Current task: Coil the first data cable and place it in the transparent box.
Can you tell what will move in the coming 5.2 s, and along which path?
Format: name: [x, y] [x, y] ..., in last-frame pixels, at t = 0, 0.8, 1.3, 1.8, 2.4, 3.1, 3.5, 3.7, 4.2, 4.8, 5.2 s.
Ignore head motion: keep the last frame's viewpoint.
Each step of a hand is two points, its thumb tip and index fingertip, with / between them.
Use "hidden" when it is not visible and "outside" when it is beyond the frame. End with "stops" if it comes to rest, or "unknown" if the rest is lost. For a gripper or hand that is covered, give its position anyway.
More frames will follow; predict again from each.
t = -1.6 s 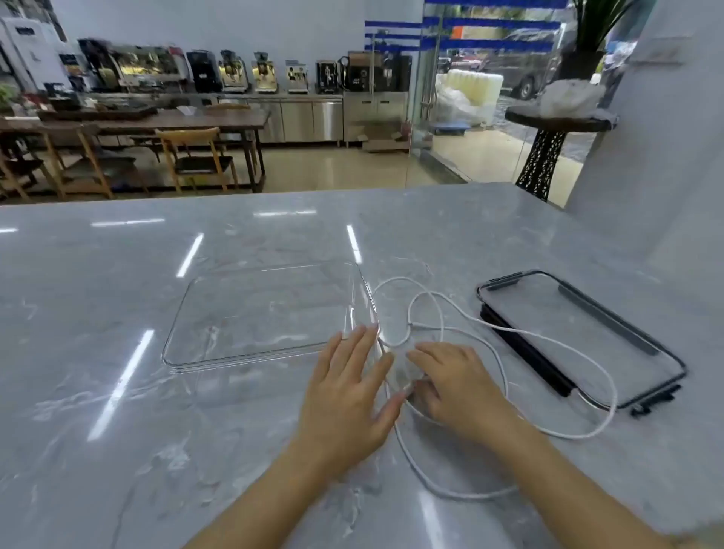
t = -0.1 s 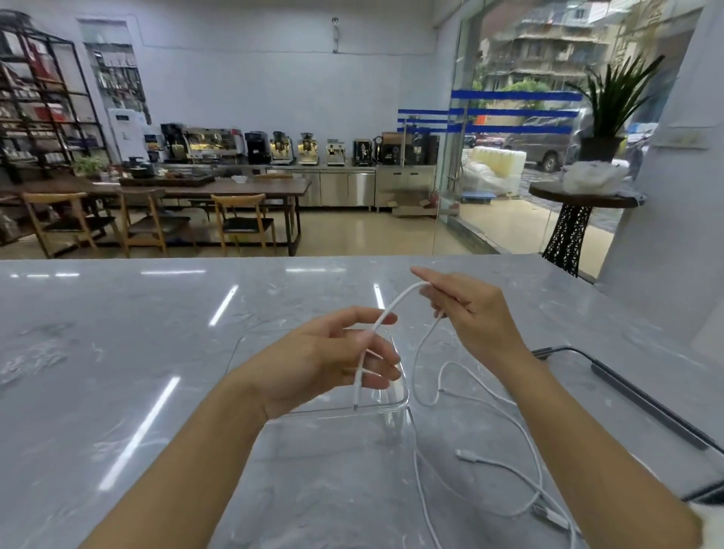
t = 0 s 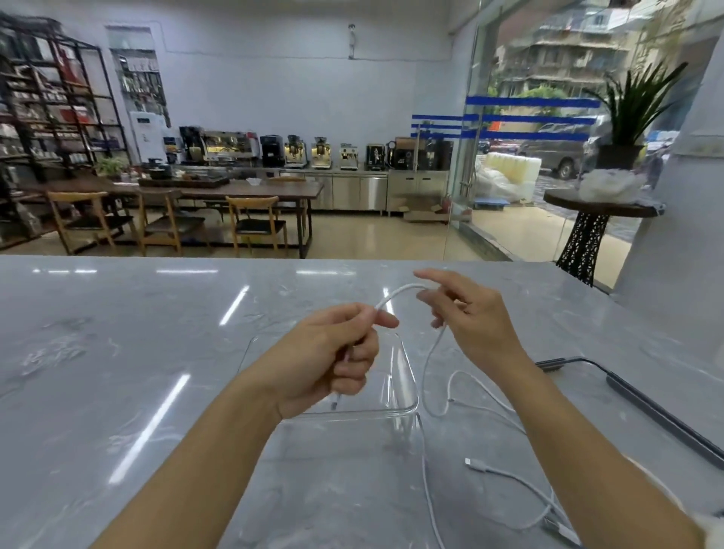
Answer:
white data cable: [430, 345] [345, 255] [333, 298] [354, 271] [339, 295] [277, 207] [279, 272] [284, 286] [285, 280] [300, 291] [284, 254]
left hand: [379, 310]/[395, 328] [246, 224]/[273, 234] [321, 261]/[343, 279] [318, 261]/[350, 282] [310, 248]/[337, 285] [208, 170]/[214, 190] [247, 210]/[259, 234] [286, 232]/[309, 263] [281, 238]/[291, 272] [283, 263]/[266, 289] [260, 204]/[244, 235]
right hand: [417, 291]/[411, 270] [388, 325]/[386, 317] [329, 289]/[324, 289] [365, 243]/[373, 244] [336, 263]/[326, 270] [381, 263]/[390, 271] [331, 349]/[335, 346] [285, 297]/[285, 302] [328, 268]/[323, 268] [309, 252]/[296, 272] [314, 253]/[305, 250]

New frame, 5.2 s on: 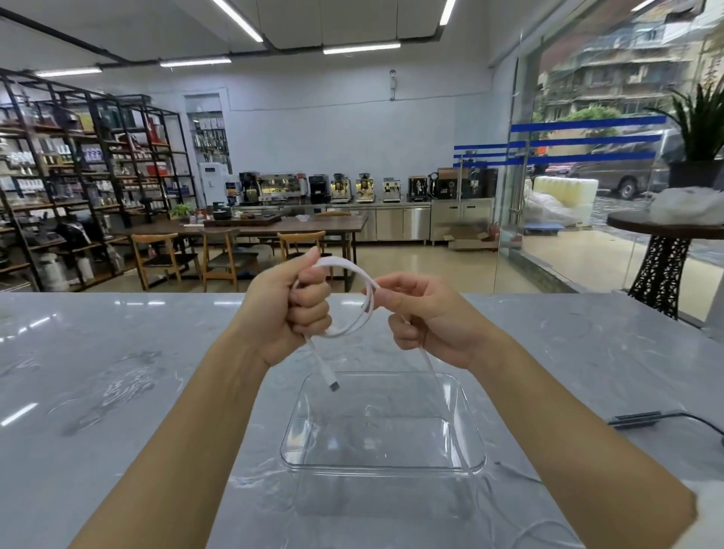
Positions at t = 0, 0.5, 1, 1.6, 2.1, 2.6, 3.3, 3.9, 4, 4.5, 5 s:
white data cable: [343, 299] [350, 187] [314, 194] [343, 243] [394, 281] [339, 281] [317, 325] [354, 344] [350, 338] [346, 333] [347, 345]
left hand: [320, 250]/[306, 282] [306, 145]/[309, 172] [272, 162]/[273, 175] [312, 204]/[319, 226] [366, 243]/[363, 269] [304, 240]/[306, 263] [320, 281]/[334, 308] [349, 296]/[334, 338] [345, 298]/[320, 329] [336, 301]/[312, 325] [335, 310]/[313, 335]
right hand: [373, 298]/[363, 294] [414, 249]/[414, 251] [430, 333]/[427, 331] [501, 311]/[493, 319] [458, 296]/[461, 289] [441, 292]/[432, 298] [328, 333]/[326, 335] [350, 308]/[344, 312] [356, 306]/[349, 306] [373, 310]/[369, 298] [360, 322]/[364, 310]

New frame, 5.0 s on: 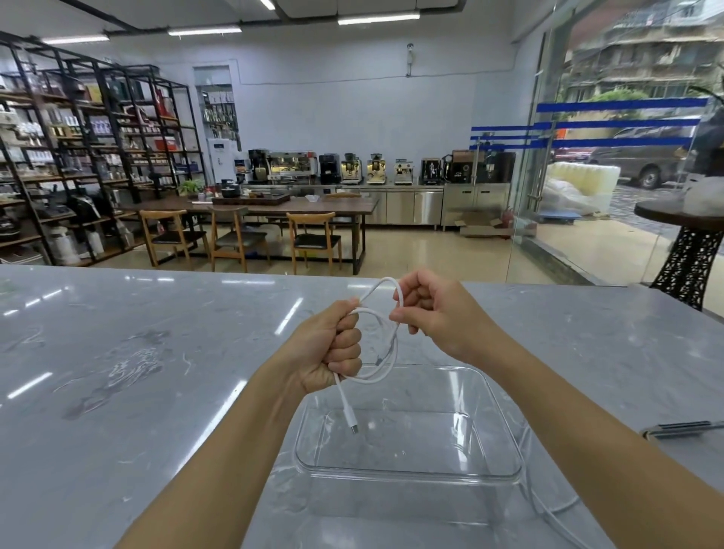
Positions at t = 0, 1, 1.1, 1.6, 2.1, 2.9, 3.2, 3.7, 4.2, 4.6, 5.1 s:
white data cable: [371, 340] [376, 356] [377, 356] [385, 362] [395, 376] [397, 401] [396, 399] [398, 393] [392, 408] [400, 402] [414, 395]
left hand: [358, 299]/[334, 326] [368, 309]/[342, 338] [367, 307]/[339, 333] [383, 317]/[347, 336] [372, 358]/[366, 372] [386, 385]/[360, 359] [360, 367]/[374, 364] [374, 381]/[392, 393] [353, 398]/[362, 404] [380, 410]/[388, 408] [391, 405]/[390, 392]
right hand: [387, 314]/[392, 301] [405, 355]/[397, 356] [407, 363]/[405, 363] [401, 338]/[389, 340] [406, 348]/[407, 363] [401, 367]/[407, 388] [398, 365]/[389, 379] [418, 389]/[411, 394] [403, 414]/[398, 424] [418, 419]/[405, 415] [433, 384]/[448, 342]

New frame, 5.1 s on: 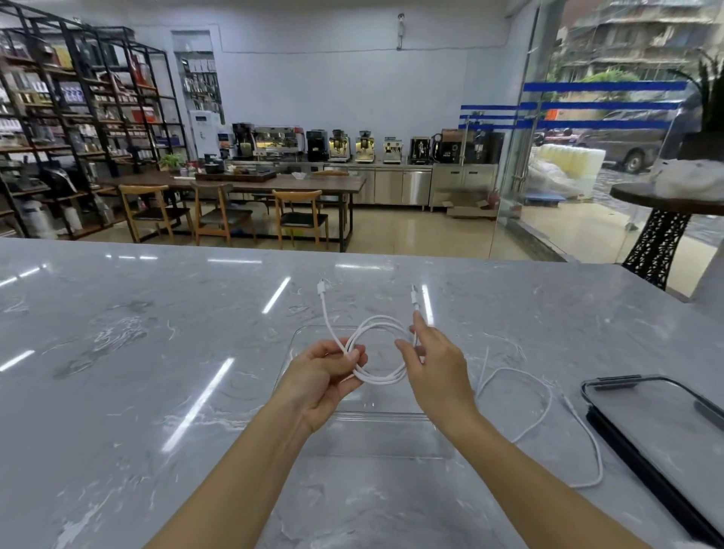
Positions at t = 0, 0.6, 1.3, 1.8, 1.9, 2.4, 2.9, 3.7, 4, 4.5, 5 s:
white data cable: [379, 349] [386, 364] [389, 360] [376, 353] [377, 351] [373, 353] [377, 354] [345, 361] [340, 385] stops
left hand: [358, 357]/[357, 345] [358, 343]/[370, 351] [388, 353]/[379, 359] [384, 355]/[374, 339] [388, 345]/[379, 314] [378, 328]/[367, 325] [373, 344]/[379, 337] [332, 343]/[330, 339] [319, 368]/[329, 358] [333, 368]/[330, 357] [480, 270]/[466, 268]
right hand: [396, 339]/[411, 303] [403, 359]/[394, 355] [392, 329]/[402, 351] [380, 326]/[389, 347] [381, 324]/[389, 348] [376, 337]/[384, 351] [379, 333]/[396, 321] [352, 353]/[362, 348] [346, 373]/[355, 368] [352, 368]/[363, 364] [495, 295]/[498, 281]

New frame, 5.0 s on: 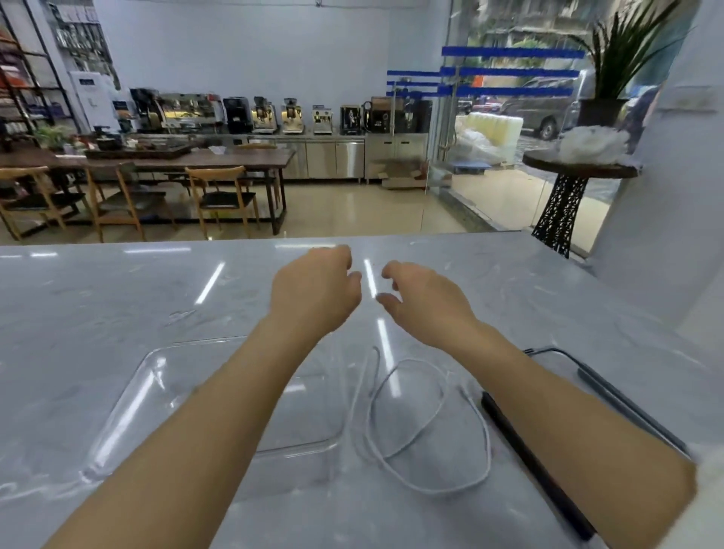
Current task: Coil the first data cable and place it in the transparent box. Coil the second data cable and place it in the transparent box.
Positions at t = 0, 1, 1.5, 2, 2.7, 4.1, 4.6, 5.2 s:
white data cable: [424, 421] [471, 395] [437, 379] [428, 338] [382, 224] [229, 358] [246, 351] [217, 305]
left hand: [355, 262]/[344, 259] [422, 330]/[395, 294] [399, 271]/[405, 297] [337, 277]/[340, 310] [234, 275]/[244, 311] [237, 321]/[238, 351] [224, 292]/[251, 329] [170, 274]/[177, 314]
right hand: [377, 289]/[383, 270] [439, 312]/[432, 313] [415, 272]/[403, 239] [375, 287]/[359, 250] [402, 222]/[425, 222] [242, 298]/[236, 314] [249, 285]/[252, 307] [302, 283]/[312, 288]

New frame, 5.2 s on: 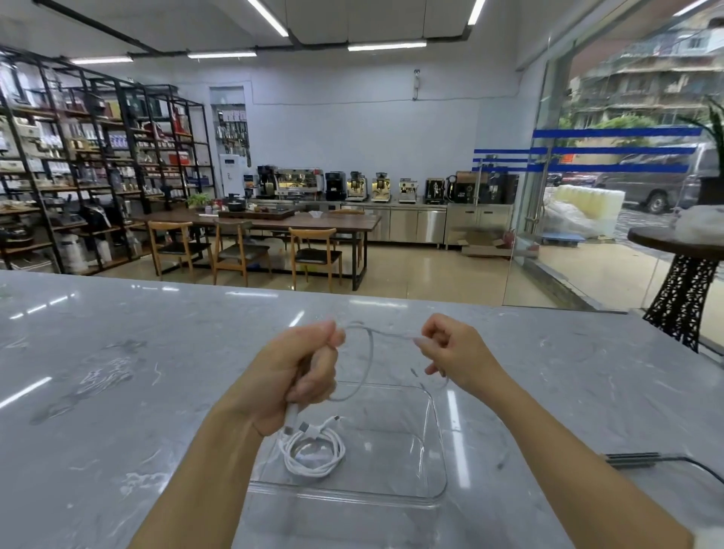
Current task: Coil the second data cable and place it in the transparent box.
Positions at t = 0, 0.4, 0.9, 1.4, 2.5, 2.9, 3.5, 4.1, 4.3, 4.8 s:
white data cable: [368, 351] [332, 305] [313, 247] [321, 299] [382, 372] [344, 322] [317, 311] [372, 373] [389, 370] [354, 366]
left hand: [336, 322]/[338, 354] [257, 274]/[267, 290] [264, 260]/[271, 275] [264, 283]/[274, 298] [363, 332]/[383, 361] [313, 285]/[321, 309] [279, 278]/[289, 292] [389, 327]/[395, 362] [403, 338]/[400, 376] [348, 327]/[337, 348]
right hand: [412, 341]/[422, 347] [432, 319]/[442, 317] [434, 205]/[446, 193] [440, 321]/[450, 311] [399, 324]/[424, 340] [458, 350]/[470, 352] [429, 365]/[442, 359] [398, 364]/[402, 367] [408, 353]/[413, 356] [467, 343]/[465, 335]

